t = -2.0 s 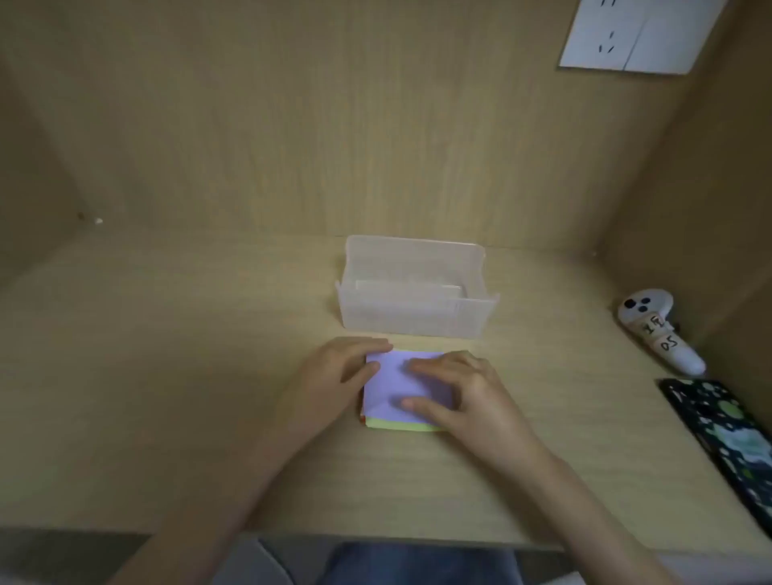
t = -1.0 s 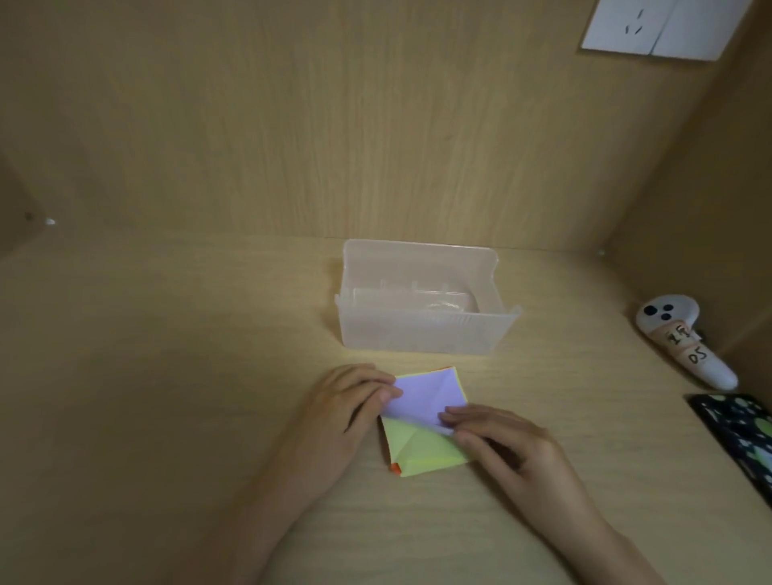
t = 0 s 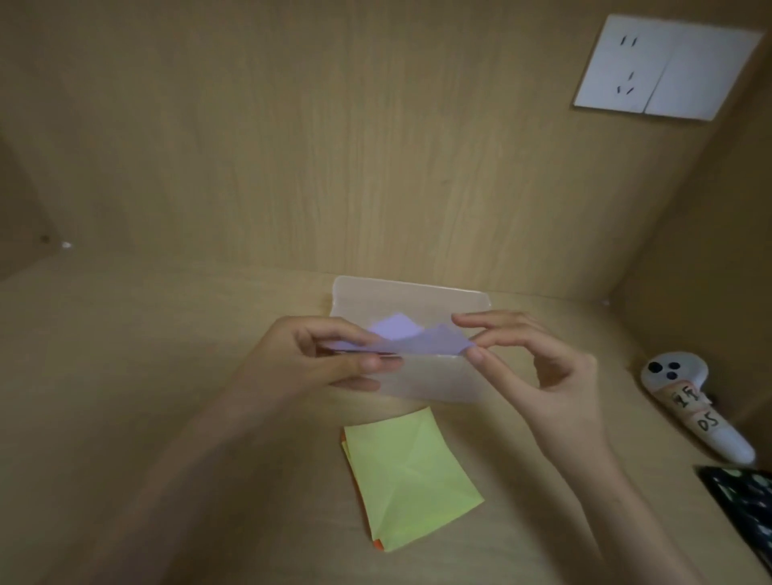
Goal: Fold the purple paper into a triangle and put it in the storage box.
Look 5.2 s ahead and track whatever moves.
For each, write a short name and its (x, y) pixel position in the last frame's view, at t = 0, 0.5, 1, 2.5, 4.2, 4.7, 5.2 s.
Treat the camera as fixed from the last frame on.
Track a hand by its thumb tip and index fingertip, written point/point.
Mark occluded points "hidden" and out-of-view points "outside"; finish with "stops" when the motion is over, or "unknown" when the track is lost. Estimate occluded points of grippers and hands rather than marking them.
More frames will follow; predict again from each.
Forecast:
purple paper sheet: (404, 338) (418, 325) (416, 331) (420, 352) (410, 340) (391, 324) (402, 328)
left hand: (379, 364)/(393, 352) (411, 358)/(399, 306) (408, 340)/(388, 293) (407, 346)/(402, 348) (413, 358)/(397, 355) (399, 339)/(369, 293) (406, 347)/(382, 313)
right hand: (466, 350)/(468, 356) (446, 343)/(447, 350) (440, 350)/(451, 320) (432, 349)/(432, 358) (413, 380)/(416, 391) (454, 373)/(458, 383) (462, 352)/(453, 349)

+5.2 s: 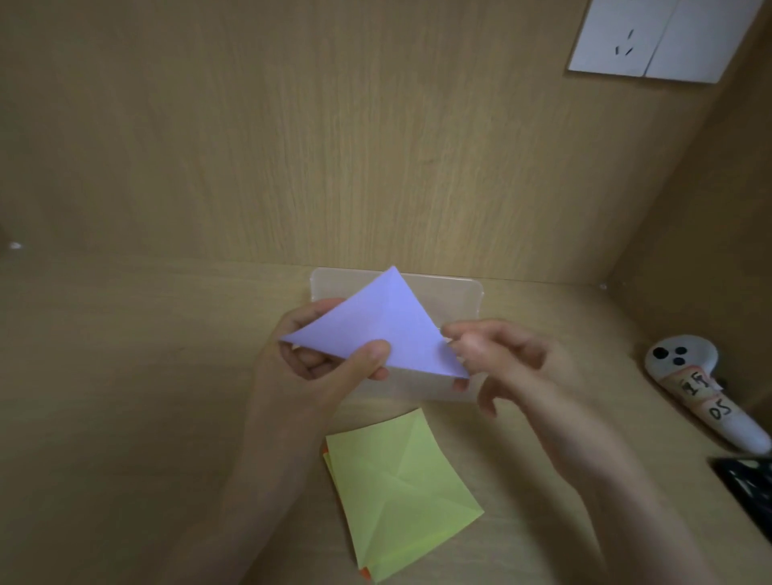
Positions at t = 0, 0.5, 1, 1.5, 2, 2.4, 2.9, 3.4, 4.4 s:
purple paper sheet: (384, 326) (412, 349) (408, 358) (430, 348) (443, 343) (465, 310) (409, 335) (427, 379) (416, 357)
left hand: (389, 347)/(362, 309) (410, 398)/(386, 335) (414, 401)/(384, 309) (389, 380)/(366, 297) (364, 349)/(357, 285) (345, 337)/(355, 307) (400, 349)/(402, 368) (413, 364)/(431, 356) (387, 333)/(393, 318)
right hand: (454, 351)/(444, 347) (415, 389)/(426, 404) (412, 402)/(420, 414) (439, 394)/(447, 410) (452, 387)/(455, 406) (466, 357)/(469, 377) (415, 360)/(427, 405) (444, 379)/(423, 369) (434, 364)/(442, 377)

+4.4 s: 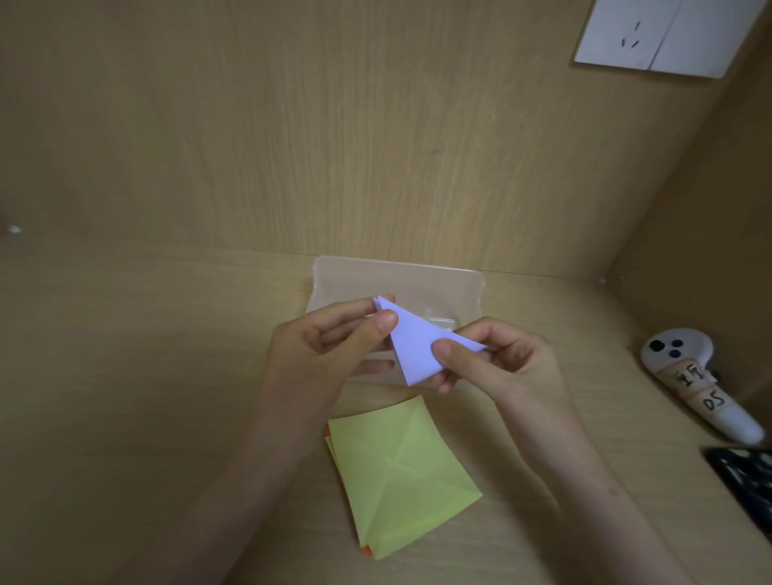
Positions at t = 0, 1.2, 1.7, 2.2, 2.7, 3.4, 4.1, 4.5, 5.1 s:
purple paper sheet: (419, 343) (413, 333) (410, 319) (425, 308) (376, 370) (376, 384) (402, 403) (420, 409) (394, 388)
left hand: (391, 318)/(397, 304) (375, 312)/(379, 303) (367, 313)/(371, 309) (376, 326)/(380, 317) (436, 374)/(413, 353) (392, 334)/(389, 350) (396, 369)/(395, 365) (406, 382)/(411, 382) (378, 362)/(383, 371)
right hand: (437, 350)/(445, 362) (395, 378)/(400, 384) (404, 367)/(401, 372) (440, 337)/(434, 344) (401, 378)/(412, 392) (402, 389)/(418, 402) (413, 385)/(425, 394) (412, 381)/(411, 380) (451, 373)/(448, 379)

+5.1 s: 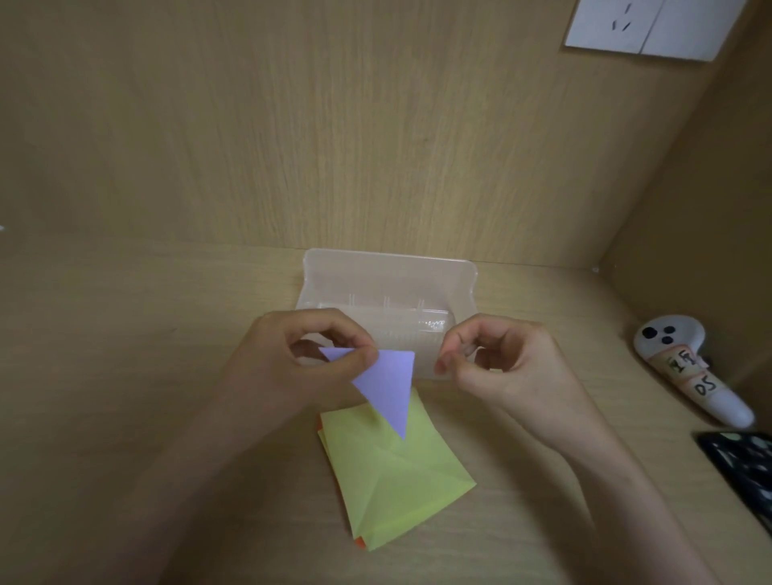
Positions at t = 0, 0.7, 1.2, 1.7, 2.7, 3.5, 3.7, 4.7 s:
purple paper sheet: (385, 379) (408, 389) (432, 362) (413, 380) (392, 334) (392, 313) (387, 326) (390, 343)
left hand: (369, 353)/(373, 362) (387, 362)/(391, 364) (359, 337)/(366, 340) (390, 354)/(388, 350) (360, 319)/(359, 320) (333, 306)/(344, 292) (332, 312)/(344, 302) (333, 308)/(348, 303)
right hand: (442, 363)/(439, 369) (404, 366)/(413, 370) (437, 341)/(444, 344) (410, 363)/(415, 360) (424, 356)/(428, 355) (406, 306)/(409, 302) (402, 323)/(405, 323) (412, 335)/(414, 327)

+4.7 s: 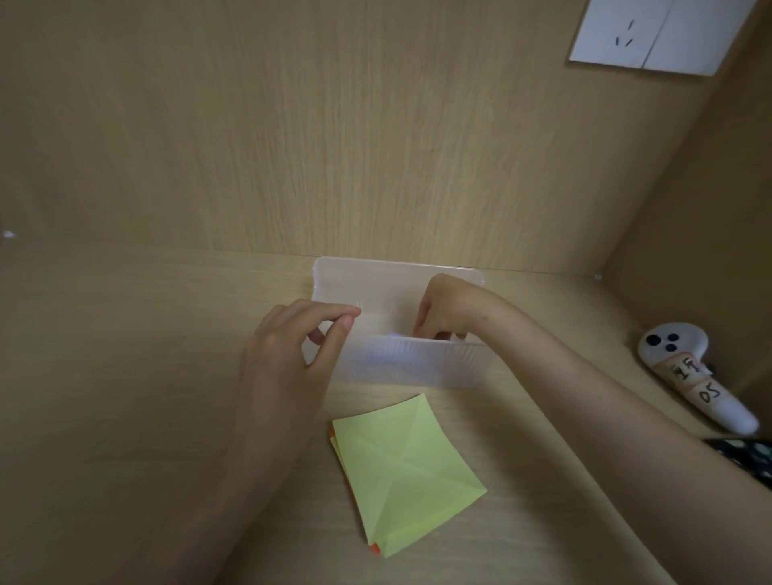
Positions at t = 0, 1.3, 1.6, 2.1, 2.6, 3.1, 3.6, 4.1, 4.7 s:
purple paper sheet: (398, 350) (382, 310) (390, 324) (382, 329) (362, 311) (392, 330) (400, 334) (417, 312) (398, 320)
left hand: (347, 317)/(360, 312) (380, 279)/(383, 280) (380, 293)/(383, 291) (365, 285)/(371, 292) (338, 268)/(345, 277) (379, 295)/(381, 300) (384, 305)/(387, 309) (373, 303)/(380, 305) (343, 292)/(355, 291)
right hand: (420, 342)/(421, 334) (389, 306)/(393, 290) (389, 290)/(388, 298) (396, 305)/(393, 309) (442, 309)/(440, 315) (398, 301)/(401, 305) (391, 299)/(397, 301) (416, 277)/(420, 280) (395, 298)/(399, 301)

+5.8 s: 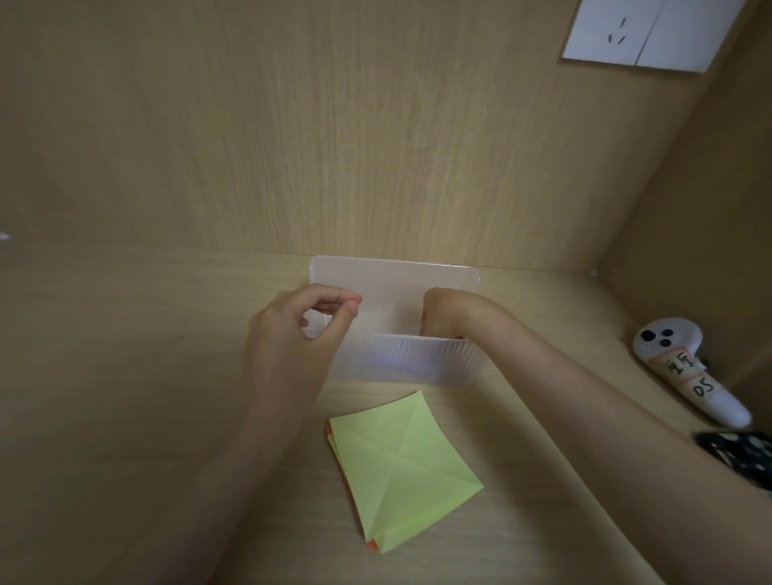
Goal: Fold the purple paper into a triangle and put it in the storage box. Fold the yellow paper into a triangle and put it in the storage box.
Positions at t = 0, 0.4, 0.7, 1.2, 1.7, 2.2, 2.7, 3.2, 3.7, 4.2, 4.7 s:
yellow paper sheet: (401, 463) (401, 463) (401, 463) (401, 463) (401, 463) (408, 468) (424, 341) (403, 356) (400, 343) (390, 345) (402, 356)
left hand: (351, 302)/(360, 301) (354, 303)/(363, 302) (353, 302)/(362, 301) (355, 300)/(362, 298) (385, 356)/(398, 372) (402, 413)/(409, 421) (357, 338)/(351, 298) (380, 373)/(372, 372) (388, 365)/(367, 360) (389, 361)/(356, 282) (388, 363)/(376, 311)
right hand: (423, 337)/(427, 337) (419, 335)/(414, 335) (417, 341)/(407, 338) (411, 324)/(409, 312) (406, 501)/(388, 443) (425, 447)/(410, 449) (468, 335)/(456, 338) (435, 363)/(426, 370) (431, 378)/(444, 379) (422, 352)/(428, 311) (412, 339)/(427, 353)

